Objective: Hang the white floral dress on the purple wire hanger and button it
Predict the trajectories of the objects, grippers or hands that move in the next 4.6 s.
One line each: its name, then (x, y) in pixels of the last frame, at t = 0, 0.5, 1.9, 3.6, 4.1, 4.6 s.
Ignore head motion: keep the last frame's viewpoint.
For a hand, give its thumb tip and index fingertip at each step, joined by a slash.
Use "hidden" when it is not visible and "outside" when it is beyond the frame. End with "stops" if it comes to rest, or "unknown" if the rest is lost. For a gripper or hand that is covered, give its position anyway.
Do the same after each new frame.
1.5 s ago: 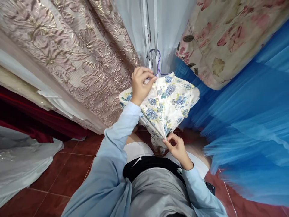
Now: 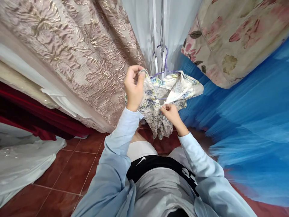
white floral dress: (163, 102) (169, 111) (159, 112) (145, 108) (154, 112) (167, 114)
purple wire hanger: (165, 72) (165, 72) (159, 76) hidden hidden (159, 75)
left hand: (142, 72)/(142, 70) (142, 100)/(144, 104) (126, 94)/(127, 94) unknown
right hand: (161, 109)/(164, 112) (155, 118)/(155, 115) (181, 94)/(183, 97) (164, 137)/(162, 142) (173, 126)/(175, 118) (184, 131)/(183, 124)

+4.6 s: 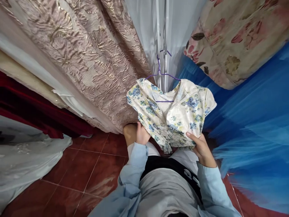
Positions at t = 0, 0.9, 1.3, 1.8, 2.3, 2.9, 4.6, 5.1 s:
white floral dress: (169, 115) (166, 111) (168, 106) (169, 107) (171, 107) (164, 107) (165, 112) (165, 131)
left hand: (147, 120)/(152, 117) (158, 137)/(147, 124) (166, 141)/(170, 142) (173, 133)/(172, 135) (167, 78)/(163, 81) (165, 91)/(165, 89) unknown
right hand: (186, 132)/(186, 125) (163, 141)/(166, 145) (166, 141)/(170, 146) (170, 139)/(172, 142) (169, 140)/(171, 141) (163, 90)/(164, 96) (156, 117)/(161, 106) (169, 120)/(166, 123)

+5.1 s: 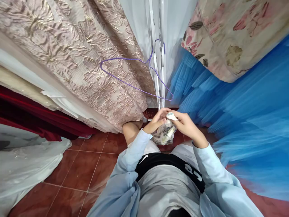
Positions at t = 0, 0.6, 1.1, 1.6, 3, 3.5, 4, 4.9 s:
white floral dress: (164, 130) (164, 119) (154, 111) (152, 98) (159, 101) (151, 112) (159, 110) (167, 102)
purple wire hanger: (144, 70) (144, 70) (144, 70) (153, 72) hidden hidden (164, 71) (164, 71)
left hand: (169, 123)/(169, 115) (148, 118)/(147, 122) (122, 104)/(124, 106) (117, 69)/(118, 67) unknown
right hand: (169, 118)/(165, 121) (173, 85)/(168, 87) (177, 86)/(183, 95) (182, 83)/(184, 93) (168, 126)/(164, 125) (165, 120)/(168, 121) (165, 123)/(166, 129) (167, 130)/(168, 130)

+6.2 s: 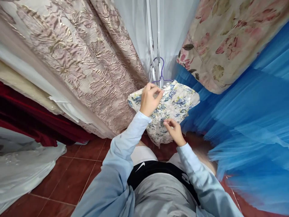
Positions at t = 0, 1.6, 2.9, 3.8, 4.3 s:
white floral dress: (164, 110) (168, 117) (160, 122) (158, 113) (156, 112)
left hand: (165, 91)/(161, 95) (147, 112)/(144, 113) unknown
right hand: (164, 123)/(164, 123) (153, 127)/(153, 121) (189, 115)/(191, 118) (173, 89)/(174, 87) (178, 91)/(178, 91)

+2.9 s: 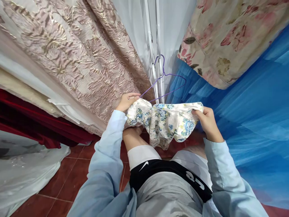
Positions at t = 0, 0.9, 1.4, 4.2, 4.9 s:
white floral dress: (163, 121) (160, 111) (158, 110) (165, 115) (159, 111)
purple wire hanger: hidden (162, 80) (162, 81) (154, 83) (154, 83)
right hand: (193, 112)/(195, 115) (175, 85)/(175, 83) (179, 88)/(180, 87) (182, 125)/(185, 119) (164, 138)/(166, 142)

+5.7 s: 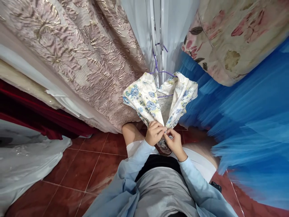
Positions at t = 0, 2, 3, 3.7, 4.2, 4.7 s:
white floral dress: (160, 104) (166, 108) (169, 117) (151, 101) stops
purple wire hanger: (157, 75) (157, 75) (157, 75) (150, 72) stops
right hand: (163, 133)/(166, 137) (157, 119)/(157, 120) (179, 87)/(182, 89) (171, 84)/(181, 89) stops

